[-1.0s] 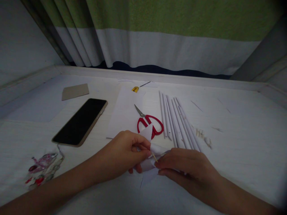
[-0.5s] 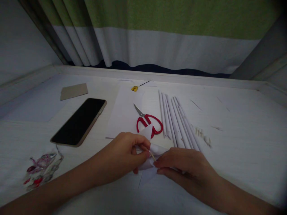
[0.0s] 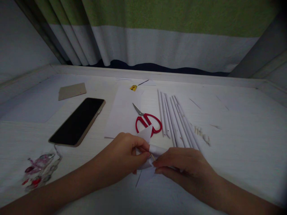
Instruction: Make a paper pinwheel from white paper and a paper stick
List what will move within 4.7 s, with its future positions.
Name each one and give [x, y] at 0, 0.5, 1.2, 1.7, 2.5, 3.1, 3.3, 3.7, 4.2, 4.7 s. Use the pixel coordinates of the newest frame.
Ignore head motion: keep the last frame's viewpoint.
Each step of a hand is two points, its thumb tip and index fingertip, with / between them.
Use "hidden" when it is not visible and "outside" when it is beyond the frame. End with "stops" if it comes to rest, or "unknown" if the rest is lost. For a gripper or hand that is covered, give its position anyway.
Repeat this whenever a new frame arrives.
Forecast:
white paper pinwheel: [148, 157] [149, 155] [149, 154] [149, 153] [149, 153] [150, 152] [150, 152] [149, 150] [149, 147] [153, 149]
left hand: [150, 155]/[152, 161] [148, 156]/[149, 165] [148, 156]/[150, 160] [146, 154]/[150, 159] [147, 157]/[149, 160] [147, 156]/[148, 159] [148, 155]/[149, 157] [149, 156]/[152, 159] [154, 161]/[155, 154] [156, 165]/[155, 157]
right hand: [157, 171]/[154, 170] [155, 169]/[150, 171] [154, 164]/[148, 166] [153, 166]/[148, 165] [154, 167]/[147, 168] [154, 167]/[147, 169] [155, 165]/[147, 167] [154, 163]/[150, 167] [155, 165]/[151, 157] [168, 151]/[163, 137]

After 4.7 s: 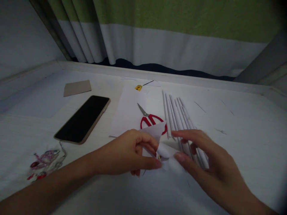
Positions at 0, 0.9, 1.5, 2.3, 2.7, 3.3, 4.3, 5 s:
white paper pinwheel: [160, 150] [160, 163] [163, 142] [166, 149] [172, 166] [174, 145] [169, 146] [171, 152]
wooden toothpick: [159, 156] hidden hidden hidden [180, 147] hidden hidden hidden
left hand: [164, 167]/[162, 159] [167, 180]/[161, 168] [156, 126]/[149, 117] [168, 164]/[175, 148] [169, 188]/[178, 168] [152, 130]/[145, 128] [161, 141]/[148, 140] [164, 159]/[154, 150]
right hand: [176, 154]/[172, 139] [167, 159]/[162, 146] [177, 146]/[176, 134] [196, 136]/[181, 128] [185, 152]/[183, 149] [208, 152]/[205, 150] [193, 152]/[184, 140] [191, 153]/[177, 145]

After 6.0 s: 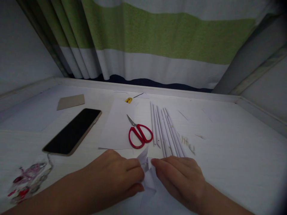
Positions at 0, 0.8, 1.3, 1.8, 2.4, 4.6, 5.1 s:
white paper pinwheel: [147, 171] [148, 178] [149, 180] [152, 182] [154, 183] [147, 173] [149, 172]
left hand: [137, 184]/[137, 184] [144, 197]/[154, 185] [146, 195]/[149, 187] [152, 199]/[148, 185] [156, 197]/[153, 182] [143, 196]/[152, 190] [146, 190]/[155, 189]
right hand: [158, 170]/[152, 164] [156, 169]/[150, 167] [154, 171]/[149, 170] [155, 171]/[150, 169] [156, 168]/[149, 166] [159, 173]/[154, 168] [159, 175]/[154, 168]

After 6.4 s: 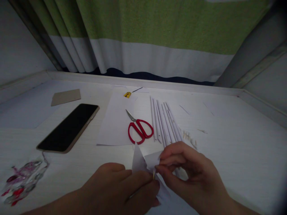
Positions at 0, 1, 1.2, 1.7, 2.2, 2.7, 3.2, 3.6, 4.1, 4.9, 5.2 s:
left hand: [161, 193]/[156, 184] [160, 196]/[154, 197] [159, 201]/[157, 191] [160, 199]/[153, 197] [160, 199]/[150, 197] [161, 199]/[151, 196] [159, 198]/[148, 196] [155, 196]/[148, 187] [154, 195]/[149, 181] [152, 189]/[151, 153] [150, 190]/[156, 155]
right hand: [161, 169]/[162, 162] [162, 167]/[164, 162] [162, 167]/[165, 163] [161, 171]/[164, 165] [163, 174]/[165, 171] [164, 176]/[166, 176] [163, 176]/[163, 172] [163, 169]/[163, 162] [161, 169]/[163, 160] [159, 189]/[159, 163] [155, 203]/[156, 159]

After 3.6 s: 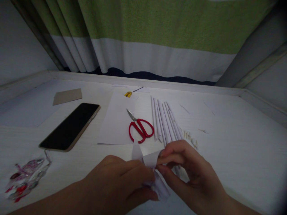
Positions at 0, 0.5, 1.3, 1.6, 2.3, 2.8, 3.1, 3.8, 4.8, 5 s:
white paper pinwheel: [152, 169] [152, 170] [148, 171] [148, 173] [148, 167] [150, 162] [151, 159] [151, 159] [152, 171] [153, 171]
left hand: [155, 194]/[149, 185] [154, 193]/[149, 180] [153, 187]/[151, 153] [150, 189]/[157, 155] [151, 180]/[151, 147] [148, 174]/[151, 153] [148, 173]/[151, 158] [151, 178]/[155, 173] [151, 188]/[157, 182] [152, 191]/[157, 184]
right hand: [163, 168]/[164, 161] [161, 169]/[163, 159] [159, 188]/[159, 162] [155, 202]/[157, 158] [156, 190]/[158, 151] [158, 181]/[156, 150] [162, 170]/[160, 149] [163, 166]/[157, 171] [163, 167]/[162, 178] [162, 167]/[161, 178]

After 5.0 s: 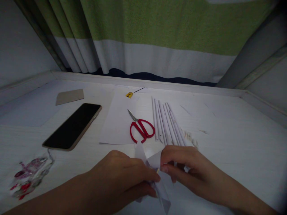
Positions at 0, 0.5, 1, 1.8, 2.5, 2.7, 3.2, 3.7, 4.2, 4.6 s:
white paper pinwheel: [154, 171] [153, 165] [150, 162] [146, 184] [144, 193] [144, 194] [143, 194] [144, 193] [152, 161] [160, 143]
wooden toothpick: [158, 171] [156, 164] [156, 168] hidden hidden hidden hidden hidden hidden hidden
left hand: [153, 190]/[158, 184] [150, 181]/[156, 175] [148, 176]/[151, 179] [149, 194]/[152, 189] [145, 195]/[150, 185] [146, 191]/[149, 186] [149, 187]/[143, 183] [149, 184]/[145, 181] [132, 136]/[147, 130] [148, 167]/[138, 131]
right hand: [163, 167]/[162, 178] [161, 162]/[154, 164] [167, 159]/[155, 155] [163, 184]/[154, 181] [162, 194]/[152, 186] [161, 194]/[150, 187] [157, 186]/[155, 196] [154, 188]/[153, 193] [163, 164]/[158, 166] [166, 151]/[164, 155]

